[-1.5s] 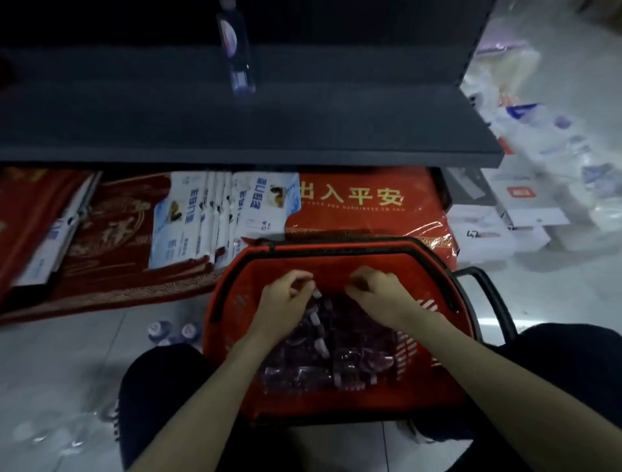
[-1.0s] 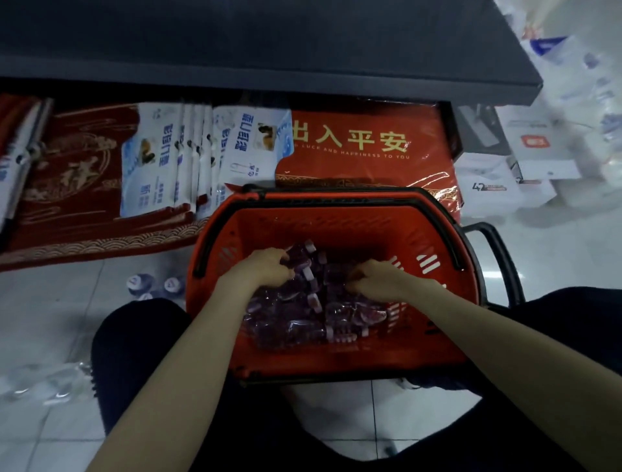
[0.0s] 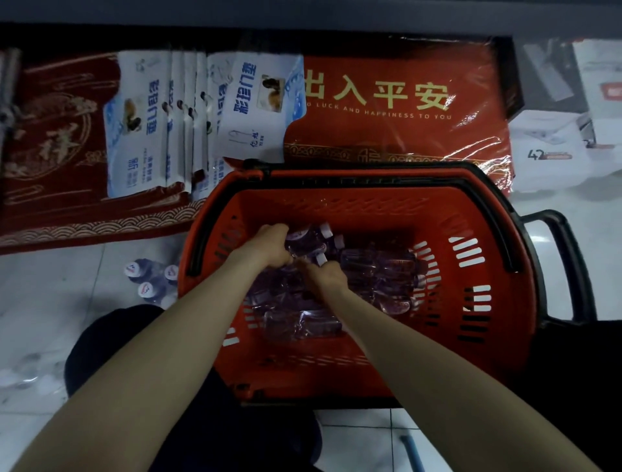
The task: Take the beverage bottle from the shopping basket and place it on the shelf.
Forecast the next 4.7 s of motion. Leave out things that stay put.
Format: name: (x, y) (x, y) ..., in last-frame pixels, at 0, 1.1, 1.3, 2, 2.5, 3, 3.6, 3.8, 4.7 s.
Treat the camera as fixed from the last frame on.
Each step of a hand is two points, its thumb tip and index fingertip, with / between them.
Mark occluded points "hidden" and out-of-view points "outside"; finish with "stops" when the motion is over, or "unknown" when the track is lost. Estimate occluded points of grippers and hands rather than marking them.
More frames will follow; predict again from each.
clear Ganten water bottle: (301, 240) (296, 210) (286, 194) outside outside outside outside outside outside
clear Ganten water bottle: (299, 270) (344, 220) (338, 201) outside outside outside outside outside outside
left hand: (292, 261)/(285, 239) (331, 216)/(339, 184) (321, 208)/(328, 165) outside outside outside outside outside outside
right hand: (296, 256)/(317, 270) (351, 186)/(340, 181) (339, 157)/(338, 155) outside outside outside outside outside outside

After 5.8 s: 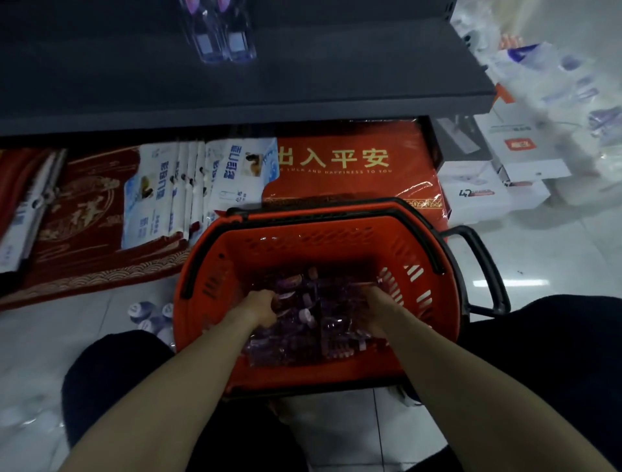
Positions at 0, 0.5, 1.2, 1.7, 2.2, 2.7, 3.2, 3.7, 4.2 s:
clear Ganten water bottle: (285, 318) (287, 322) (278, 292) (289, 199) (278, 202) (263, 168) (247, 26) (260, 14) (267, 20)
clear Ganten water bottle: (348, 290) (349, 288) (348, 269) (346, 193) (316, 189) (314, 164) (305, 23) (311, 13) (307, 20)
left hand: (272, 318)/(275, 304) (289, 339)/(285, 301) (284, 288)/(270, 267) (302, 177)/(275, 167) (297, 180)/(293, 186) (271, 164)/(276, 161) (278, 17)/(230, 6) (290, 15)/(243, 1) (281, 74)/(260, 61)
right hand: (354, 293)/(342, 298) (360, 280)/(346, 283) (344, 253)/(357, 263) (333, 177)/(341, 166) (297, 165)/(303, 170) (297, 139)/(305, 141) (286, 11)/outside (295, 9)/outside (302, 68)/(321, 51)

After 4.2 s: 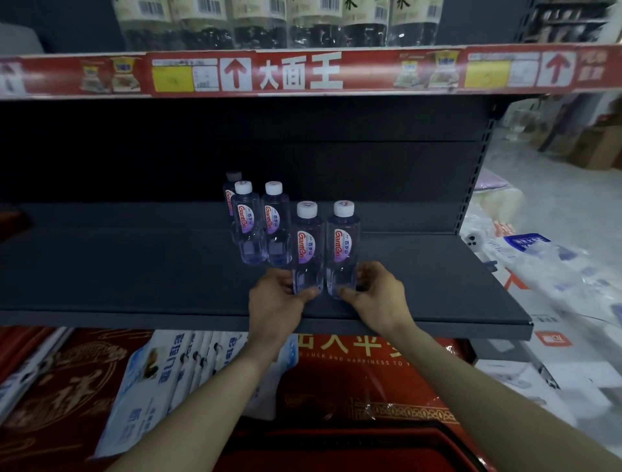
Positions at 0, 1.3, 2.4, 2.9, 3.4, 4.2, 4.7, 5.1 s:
clear Ganten water bottle: (308, 249) (304, 225) stops
clear Ganten water bottle: (342, 249) (334, 226) stops
left hand: (316, 290)/(298, 281) (306, 262)/(290, 267) (300, 281)/(295, 261) outside/(325, 462) outside outside outside outside
right hand: (336, 289)/(353, 273) (333, 261)/(345, 253) (338, 274)/(343, 266) (339, 468)/(332, 449) outside outside outside outside

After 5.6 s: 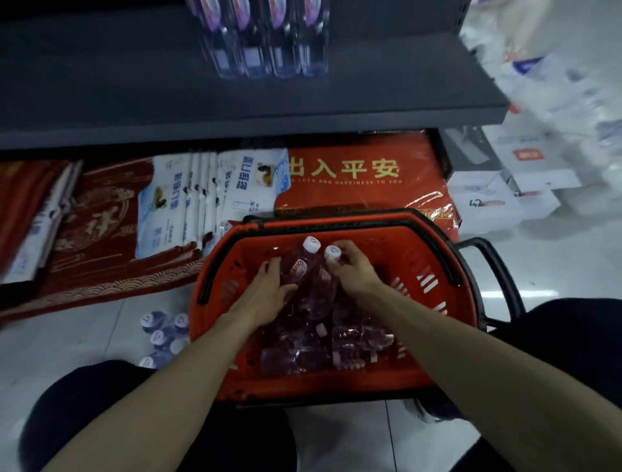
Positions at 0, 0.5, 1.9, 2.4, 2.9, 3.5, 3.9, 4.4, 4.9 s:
clear Ganten water bottle: (295, 272) (310, 200) (346, 32) (348, 36) (355, 19) (346, 16) (345, 14) (345, 14) (344, 22)
clear Ganten water bottle: (323, 283) (354, 207) (384, 25) (384, 35) (389, 19) (382, 13) (380, 11) (379, 12) (378, 20)
left hand: (294, 285)/(282, 257) (313, 216)/(305, 189) (354, 50)/(344, 27) (359, 79)/(333, 70) (360, 60)/(336, 67) (350, 61)/(332, 70) (345, 57)/(327, 66) (340, 62)/(328, 66) (344, 65)/(333, 75)
right hand: (329, 259)/(329, 254) (357, 160)/(349, 148) outside (370, 83)/(390, 66) (376, 69)/(393, 62) (374, 63)/(397, 55) (375, 62)/(394, 61) (374, 62)/(390, 56) (379, 61)/(393, 67)

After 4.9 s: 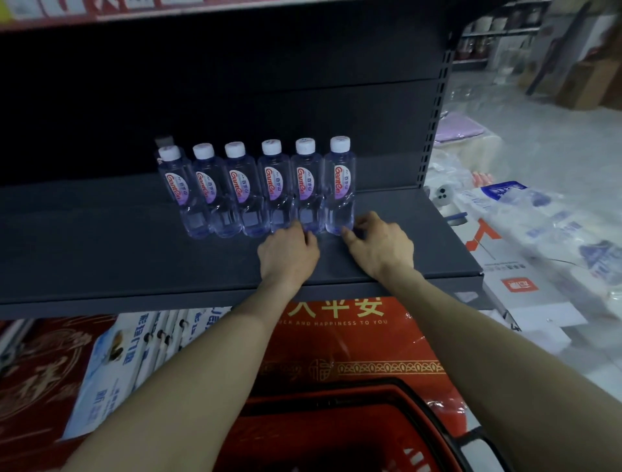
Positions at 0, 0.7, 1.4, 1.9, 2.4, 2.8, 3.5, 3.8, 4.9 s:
clear Ganten water bottle: hidden hidden outside outside outside outside outside (221, 463) (266, 394)
clear Ganten water bottle: hidden hidden outside outside outside outside outside outside (311, 355)
left hand: (308, 229)/(300, 234) (278, 412)/(286, 391) outside outside outside outside (193, 419)/(216, 409) (193, 403)/(233, 405) (275, 355)/(279, 341)
right hand: (343, 227)/(360, 227) (299, 438)/(307, 407) outside outside outside outside outside outside (295, 355)/(308, 309)

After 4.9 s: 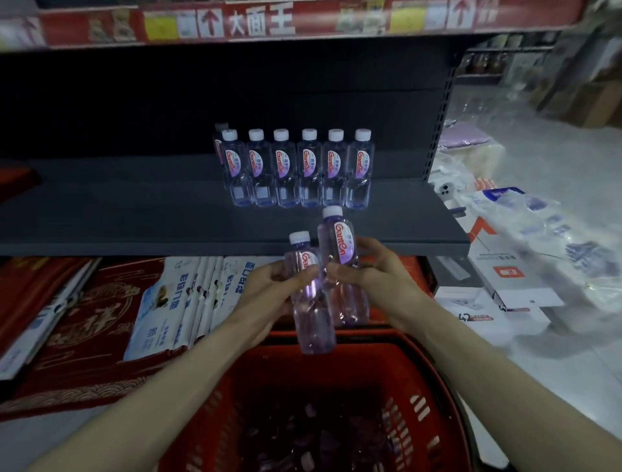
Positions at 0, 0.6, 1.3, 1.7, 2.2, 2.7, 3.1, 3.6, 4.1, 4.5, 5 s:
clear Ganten water bottle: (309, 293) (368, 187) (384, 189) (394, 178) (384, 173) stops
clear Ganten water bottle: (342, 266) (400, 184) (418, 189) (421, 181) (410, 175) stops
left hand: (316, 270)/(315, 268) (374, 175)/(376, 169) (393, 220)/(372, 202) (403, 207)/(387, 195) (391, 198)/(374, 192) (388, 197)/(376, 196) (386, 196)/(377, 197) (371, 210)/(375, 204) (288, 322)/(295, 317) (291, 420)/(288, 401) (260, 468)/(255, 455)
right hand: (330, 269)/(338, 244) (387, 196)/(418, 164) (405, 211)/(436, 190) (410, 205)/(433, 196) (407, 203)/(414, 189) (417, 200)/(421, 184) (409, 203)/(419, 184) (401, 225)/(395, 218) (325, 329)/(316, 315) (334, 421)/(331, 401) (355, 449)/(357, 455)

